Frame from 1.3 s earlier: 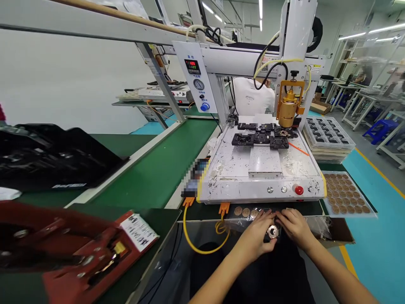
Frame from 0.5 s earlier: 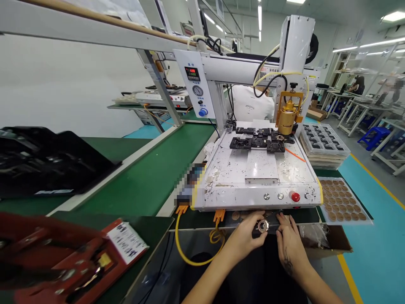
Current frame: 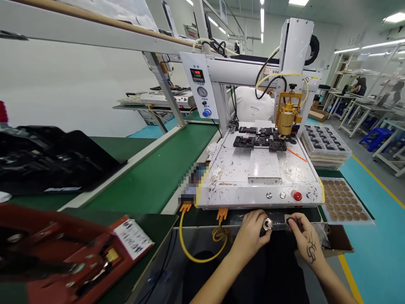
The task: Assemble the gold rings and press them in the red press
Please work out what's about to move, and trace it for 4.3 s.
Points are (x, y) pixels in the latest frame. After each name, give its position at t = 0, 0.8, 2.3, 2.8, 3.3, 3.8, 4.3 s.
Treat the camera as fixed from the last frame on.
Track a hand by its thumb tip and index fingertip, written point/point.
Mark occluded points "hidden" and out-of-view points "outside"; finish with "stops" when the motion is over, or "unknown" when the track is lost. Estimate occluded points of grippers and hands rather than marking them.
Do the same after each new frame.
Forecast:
gold ring: (268, 224) (247, 245) (248, 254) (242, 251) (228, 253) (206, 252) (147, 248)
round brown disc: hidden (265, 236) (249, 256) (240, 254) (231, 252) (212, 246) (160, 238)
clear plastic strip of discs: (273, 220) (247, 224) (247, 224) (247, 224) hidden hidden hidden
left hand: (266, 230)/(270, 221) (244, 243)/(250, 233) (245, 258)/(253, 238) (241, 257)/(239, 228) (229, 254)/(231, 257) (28, 295)/(40, 292) unknown
right hand: (290, 220)/(288, 220) (267, 232)/(269, 236) (253, 248)/(259, 257) (248, 250)/(243, 250) (232, 262)/(229, 240) (217, 254)/(203, 246) (162, 252)/(155, 240)

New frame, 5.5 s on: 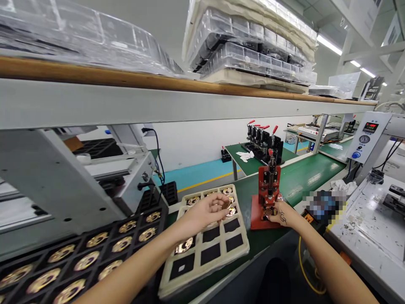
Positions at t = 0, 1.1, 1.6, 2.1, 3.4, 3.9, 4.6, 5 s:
gold ring: (184, 246) (184, 246) (184, 246) (249, 233) hidden hidden outside outside
gold ring: (221, 203) outside outside hidden hidden hidden hidden hidden
press lever with red grip: (271, 153) hidden (275, 187) (275, 187) hidden hidden hidden hidden
left hand: (232, 211)/(229, 204) outside (174, 249)/(171, 254) (240, 229)/(244, 235) outside outside outside outside

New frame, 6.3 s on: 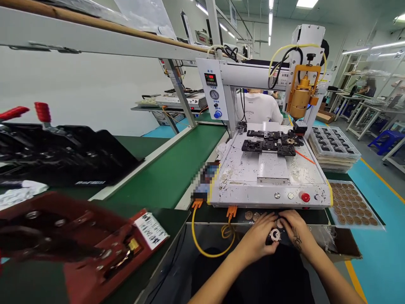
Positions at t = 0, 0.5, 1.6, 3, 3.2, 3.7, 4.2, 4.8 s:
gold ring: (275, 235) (273, 239) (268, 232) (258, 246) (259, 247) (261, 248) (262, 243) (248, 242)
round brown disc: (280, 223) hidden hidden (269, 244) (259, 249) (259, 249) (253, 246) (246, 244)
clear plastic strip of discs: (259, 217) (259, 218) (278, 218) (251, 224) stops
left hand: (274, 244)/(280, 229) (272, 250)/(278, 238) (267, 240)/(272, 229) (252, 247)/(260, 232) (253, 248)/(260, 232) (257, 249)/(265, 232) (262, 250)/(264, 233) (247, 250)/(246, 245)
right hand: (283, 220)/(276, 216) (286, 234)/(276, 231) (295, 223)/(292, 221) (271, 238)/(277, 248) (263, 243)/(269, 252) (263, 241)/(269, 251) (266, 242)/(271, 250) (247, 244)/(252, 245)

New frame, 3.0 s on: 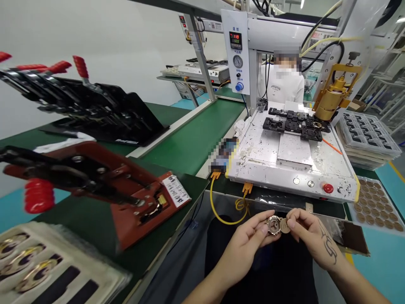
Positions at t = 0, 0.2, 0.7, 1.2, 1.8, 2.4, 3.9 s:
gold ring: (151, 212) (151, 212) (151, 212) (151, 212) (151, 212) (151, 212) (117, 227)
gold ring: (273, 225) (274, 225) (275, 226) (276, 222) (263, 220) (239, 222) (155, 204)
round brown disc: (285, 225) (275, 228) (276, 228) (270, 224) (263, 220) (241, 220) hidden
left hand: (270, 225)/(276, 212) (270, 226)/(277, 212) (275, 228)/(282, 214) (278, 229)/(280, 214) (264, 226)/(262, 222) (186, 220)/(189, 210) (129, 231)/(127, 228)
right hand: (287, 220)/(291, 230) (280, 223)/(284, 232) (279, 221)/(284, 231) (282, 222)/(286, 230) (264, 221)/(268, 223) (244, 229)/(232, 216) (157, 208)/(158, 203)

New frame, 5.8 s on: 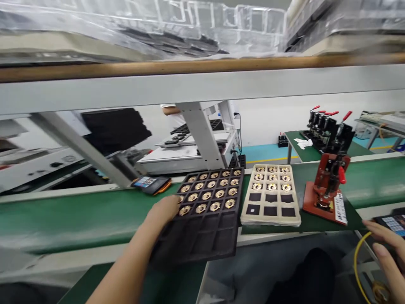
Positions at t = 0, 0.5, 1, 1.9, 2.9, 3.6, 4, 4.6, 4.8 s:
gold ring: (286, 187) (285, 185) (344, 206) hidden hidden hidden hidden hidden hidden
left hand: (195, 198)/(192, 198) (289, 184)/(286, 181) (334, 200)/(336, 202) unknown

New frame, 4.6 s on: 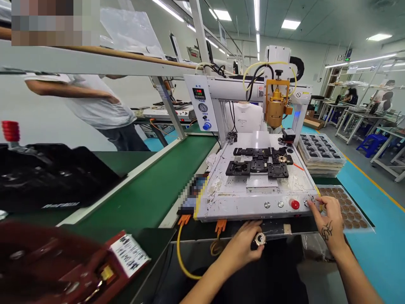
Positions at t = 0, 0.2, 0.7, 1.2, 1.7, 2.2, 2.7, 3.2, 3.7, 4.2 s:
gold ring: (260, 239) (258, 260) (261, 250) (260, 253) (258, 237) (257, 240) (249, 252) (247, 258) (246, 262) (250, 264)
round brown disc: hidden (265, 227) (265, 236) hidden hidden hidden (266, 244) (267, 251) (264, 260) (249, 267)
clear plastic strip of discs: (269, 229) (269, 229) (248, 232) (249, 234) (264, 235) (268, 233) (249, 235) stops
left hand: (258, 253)/(263, 241) (254, 270)/(262, 255) (259, 259)/(267, 241) (259, 266)/(264, 252) (258, 242)/(261, 232) (257, 247)/(260, 237) (257, 261)/(251, 243) (240, 257)/(249, 244) (238, 262)/(248, 248) (241, 266)/(251, 248)
right hand: (312, 206)/(315, 205) (295, 230)/(291, 230) (270, 232)/(264, 229) (272, 247)/(263, 246) (278, 250)/(272, 250) (281, 231)/(280, 232) (267, 237)/(270, 242) (268, 244)/(273, 253) (265, 251)/(272, 262) (254, 258)/(259, 268)

